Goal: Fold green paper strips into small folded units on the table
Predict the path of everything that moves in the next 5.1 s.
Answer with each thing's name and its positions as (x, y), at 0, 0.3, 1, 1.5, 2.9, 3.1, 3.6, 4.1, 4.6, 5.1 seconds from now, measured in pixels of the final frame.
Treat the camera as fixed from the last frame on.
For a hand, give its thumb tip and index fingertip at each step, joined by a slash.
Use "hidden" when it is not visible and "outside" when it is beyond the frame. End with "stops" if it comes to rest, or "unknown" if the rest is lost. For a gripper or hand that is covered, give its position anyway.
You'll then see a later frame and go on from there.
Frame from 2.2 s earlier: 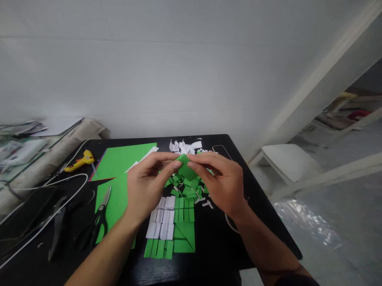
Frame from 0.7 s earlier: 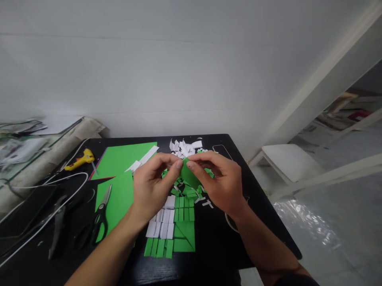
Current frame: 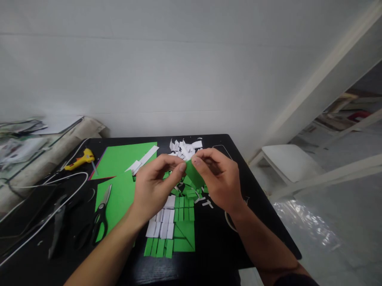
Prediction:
green paper strip: (192, 173) (191, 173) (189, 174) (188, 174) (191, 177) (191, 177) (188, 170) (182, 176) stops
right hand: (193, 159)/(192, 160) (192, 159)/(191, 160) (192, 161)/(189, 166) (193, 159)/(191, 163) (192, 160)/(191, 164) (191, 159)/(191, 163) (192, 158)/(191, 161) (186, 164)/(188, 168) (188, 163)/(189, 168) (190, 161)/(191, 168)

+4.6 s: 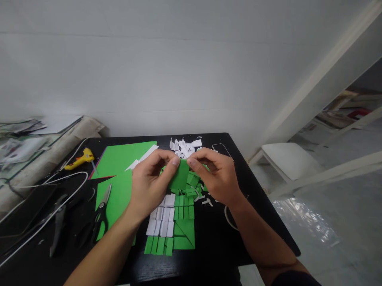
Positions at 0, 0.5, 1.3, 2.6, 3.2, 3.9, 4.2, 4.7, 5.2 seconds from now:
green paper strip: (180, 175) (181, 174) (183, 166) (182, 156) (186, 157) (188, 158) (187, 159) (187, 164) (188, 167)
left hand: (178, 158)/(178, 163) (178, 159)/(180, 163) (175, 156)/(178, 158) (177, 153)/(170, 152) (177, 155)/(170, 153) (177, 157)/(175, 155) (175, 152)/(176, 151) (179, 157)/(179, 153) (182, 162)/(183, 150)
right hand: (187, 161)/(188, 166) (189, 159)/(190, 166) (192, 153)/(188, 160) (191, 164)/(189, 157) (189, 168)/(194, 154) (194, 162)/(200, 152) (196, 154)/(195, 150) (189, 159)/(191, 158) (188, 160)/(191, 153)

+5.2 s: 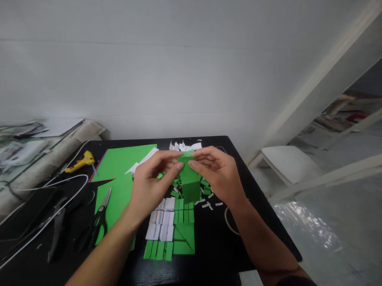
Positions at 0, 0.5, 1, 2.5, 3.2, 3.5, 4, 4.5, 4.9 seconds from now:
green paper strip: (188, 171) (187, 172) (186, 170) (188, 171) (184, 175) (183, 177) (182, 175) (191, 160) (193, 165)
left hand: (182, 165)/(182, 154) (179, 164)/(182, 163) (176, 165)/(182, 164) (182, 167)/(179, 167) (181, 169)/(173, 176) (177, 171)/(178, 176) (170, 172)/(179, 174) (185, 185)/(180, 149) (187, 185)/(179, 155)
right hand: (188, 163)/(191, 157) (188, 166)/(189, 162) (188, 166)/(190, 161) (194, 160)/(187, 158) (184, 172)/(186, 163) (185, 172)/(188, 165) (185, 172)/(191, 165) (187, 166)/(185, 156) (193, 159)/(188, 161)

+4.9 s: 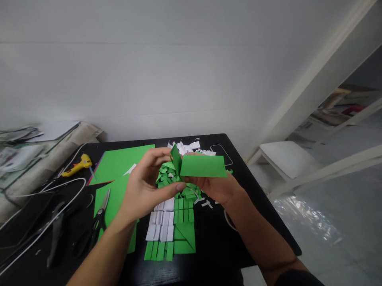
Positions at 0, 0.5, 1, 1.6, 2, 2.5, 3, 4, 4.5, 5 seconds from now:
green paper strip: (189, 164) (189, 166) (189, 164) (177, 183) (178, 183) (180, 183) (180, 182) (184, 181) (187, 178) (186, 160)
left hand: (184, 184)/(175, 154) (184, 185)/(173, 152) (180, 180)/(170, 151) (175, 178)/(181, 174) (175, 176)/(185, 173) (176, 175)/(183, 174) (175, 175)/(181, 172) (174, 175)/(180, 173) (172, 175)/(178, 174) (174, 172)/(176, 171)
right hand: (189, 158)/(184, 160) (188, 159)/(183, 162) (186, 158)/(182, 163) (184, 173)/(187, 167) (184, 174)/(189, 169) (184, 172)/(190, 168) (186, 170)/(196, 166) (186, 170)/(200, 163) (184, 169)/(200, 161) (182, 164)/(194, 160)

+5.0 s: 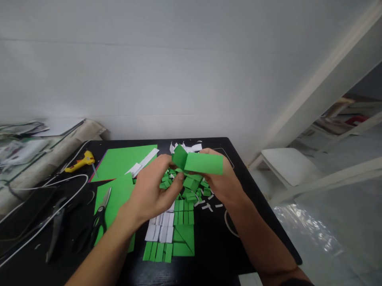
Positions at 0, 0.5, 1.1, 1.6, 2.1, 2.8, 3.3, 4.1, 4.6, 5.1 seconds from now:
green paper strip: (191, 161) (191, 159) (190, 159) (191, 157) (189, 160) (189, 170) (190, 171) (188, 181) (186, 180) (181, 173)
left hand: (178, 172)/(180, 172) (178, 170)/(180, 165) (177, 169)/(180, 168) (176, 167)/(178, 168) (176, 167)/(176, 173) (172, 172)/(173, 174) (171, 174)/(174, 174) (178, 182)/(185, 165) (174, 170)/(179, 167) (185, 171)/(180, 169)
right hand: (187, 165)/(198, 162) (185, 164)/(193, 159) (185, 162)/(192, 160) (187, 161)/(195, 158) (188, 159)/(199, 161) (186, 163)/(201, 160) (187, 165)/(203, 159) (191, 165)/(195, 163) (190, 170)/(192, 165) (186, 170)/(190, 162)

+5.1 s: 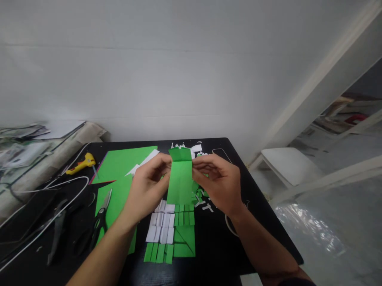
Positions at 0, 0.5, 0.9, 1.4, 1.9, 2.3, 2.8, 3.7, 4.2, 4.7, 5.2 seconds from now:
green paper strip: (181, 173) (182, 175) (182, 173) (178, 162) (168, 157) (172, 162) (177, 168) (184, 168) (182, 167) (181, 161) (184, 164)
left hand: (185, 171)/(179, 170) (172, 162)/(169, 161) (173, 178)/(180, 163) (174, 162)/(174, 159) (164, 151)/(159, 158) (177, 160)/(163, 158) (181, 164)/(163, 155) (179, 165)/(180, 168) (176, 161)/(177, 162) (178, 165)/(181, 166) (178, 162)/(180, 163)
right hand: (186, 171)/(189, 163) (192, 168)/(189, 163) (193, 166)/(189, 161) (184, 175)/(188, 153) (183, 177)/(183, 159) (183, 178)/(183, 163) (190, 173)/(181, 170) (190, 166)/(188, 163) (189, 167)/(190, 155) (189, 168)/(186, 165) (192, 167)/(192, 153)

